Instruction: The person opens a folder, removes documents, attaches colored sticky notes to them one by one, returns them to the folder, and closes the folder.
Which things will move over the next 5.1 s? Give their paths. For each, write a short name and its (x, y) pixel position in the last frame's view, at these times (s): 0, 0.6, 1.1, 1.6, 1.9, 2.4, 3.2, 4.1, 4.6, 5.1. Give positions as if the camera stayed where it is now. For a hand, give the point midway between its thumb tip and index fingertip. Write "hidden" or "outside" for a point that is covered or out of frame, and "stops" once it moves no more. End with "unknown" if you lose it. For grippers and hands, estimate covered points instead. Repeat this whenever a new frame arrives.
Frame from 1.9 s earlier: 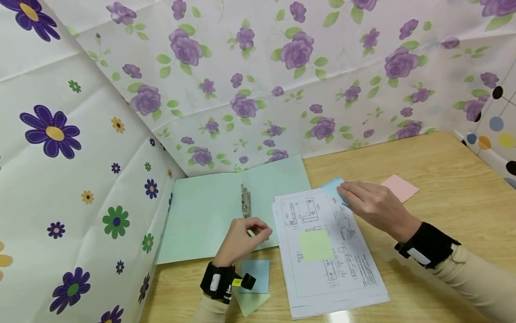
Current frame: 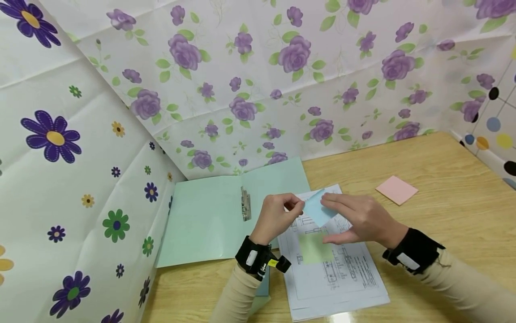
blue sticky note: (320, 208) (322, 217) (322, 214) (323, 215) (325, 214) (331, 210) (329, 216) (328, 222) (329, 222) (323, 223)
left hand: (300, 205) (299, 205) (299, 203) (300, 204) (302, 202) (307, 200) (307, 207) (307, 213) stops
right hand: (319, 217) (332, 189) (324, 197) (326, 200) (327, 199) (332, 198) (332, 204) (332, 209) (332, 209) (317, 213)

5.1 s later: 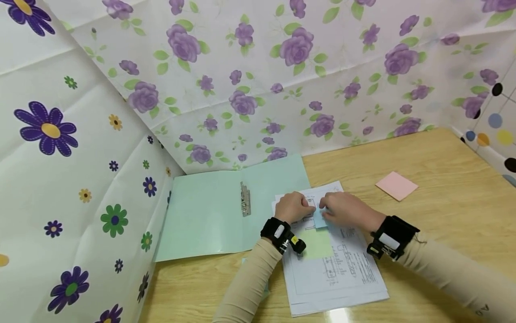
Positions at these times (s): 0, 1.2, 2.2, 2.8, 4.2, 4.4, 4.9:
blue sticky note: (322, 219) (322, 219) (329, 219) (336, 221) (328, 218) stops
left hand: (306, 208) (306, 209) (312, 204) (323, 210) (300, 213) stops
right hand: (317, 209) (321, 214) (333, 214) (334, 217) (333, 215) (333, 216) (331, 201)

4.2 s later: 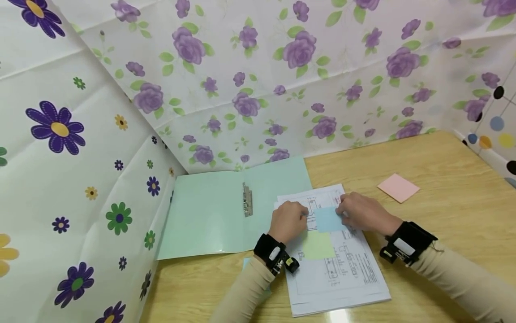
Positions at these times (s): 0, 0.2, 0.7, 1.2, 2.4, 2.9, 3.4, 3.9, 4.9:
blue sticky note: (329, 220) (329, 220) (329, 220) (329, 220) (330, 218) (330, 217) (341, 218) (379, 232) (405, 239)
white technical drawing sheet: (334, 250) (334, 250) (334, 250) (333, 249) (334, 249) (333, 246) (341, 245) (385, 259) (412, 264)
left hand: (302, 214) (300, 213) (300, 214) (301, 215) (300, 216) (300, 216) (290, 210) stops
right hand: (334, 216) (334, 217) (333, 203) (334, 200) (336, 211) (337, 211) (347, 211) (387, 225) (417, 220)

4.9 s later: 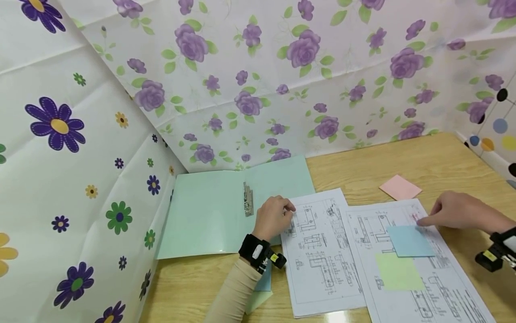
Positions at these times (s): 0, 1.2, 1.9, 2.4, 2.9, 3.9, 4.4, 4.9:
pink sticky note pad: (401, 188) (390, 186) (390, 185) (386, 171) (365, 168) (335, 188) (330, 193) (332, 202)
left hand: (288, 210) (286, 210) (286, 210) (288, 205) (304, 191) (322, 188) (314, 193) (317, 200)
right hand: (419, 222) (384, 186) (384, 188) (375, 171) (357, 167) (329, 186) (338, 173) (334, 194)

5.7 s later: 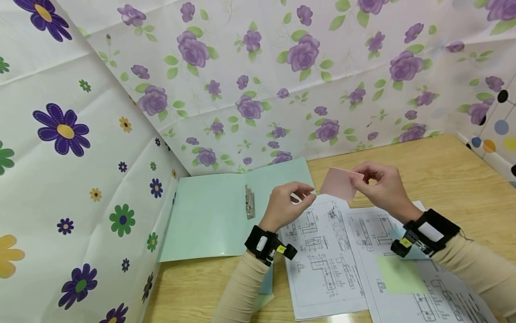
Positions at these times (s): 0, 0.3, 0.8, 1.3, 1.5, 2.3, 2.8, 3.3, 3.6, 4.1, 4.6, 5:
pink sticky note pad: (341, 184) (329, 187) (326, 193) (328, 204) (329, 204) (329, 202) (329, 194) (326, 200) (325, 206) (326, 209) (330, 197) (334, 192)
left hand: (309, 192) (314, 193) (315, 196) (315, 203) (316, 205) (312, 201) (313, 199) (309, 202) (305, 206) (308, 208) (311, 197) (315, 196)
right hand: (345, 177) (338, 182) (334, 189) (331, 185) (328, 191) (333, 195) (334, 190) (330, 195) (331, 195) (324, 206) (333, 193) (335, 189)

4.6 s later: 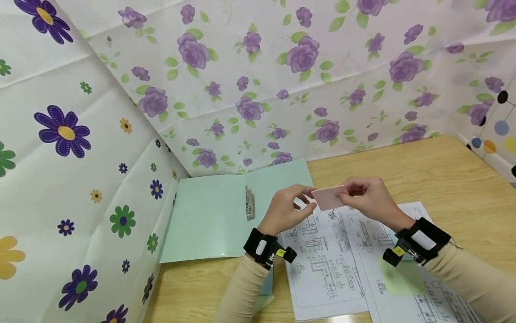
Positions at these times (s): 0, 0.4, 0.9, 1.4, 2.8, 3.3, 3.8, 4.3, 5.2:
pink sticky note pad: (330, 198) (333, 192) (329, 194) (328, 193) (326, 190) (326, 191) (322, 194) (324, 189) (331, 192)
left hand: (311, 198) (315, 197) (315, 201) (311, 199) (319, 204) (319, 205) (314, 203) (307, 195) (306, 191)
right hand: (333, 194) (335, 190) (332, 191) (332, 189) (319, 186) (318, 189) (325, 184) (335, 180) (334, 186)

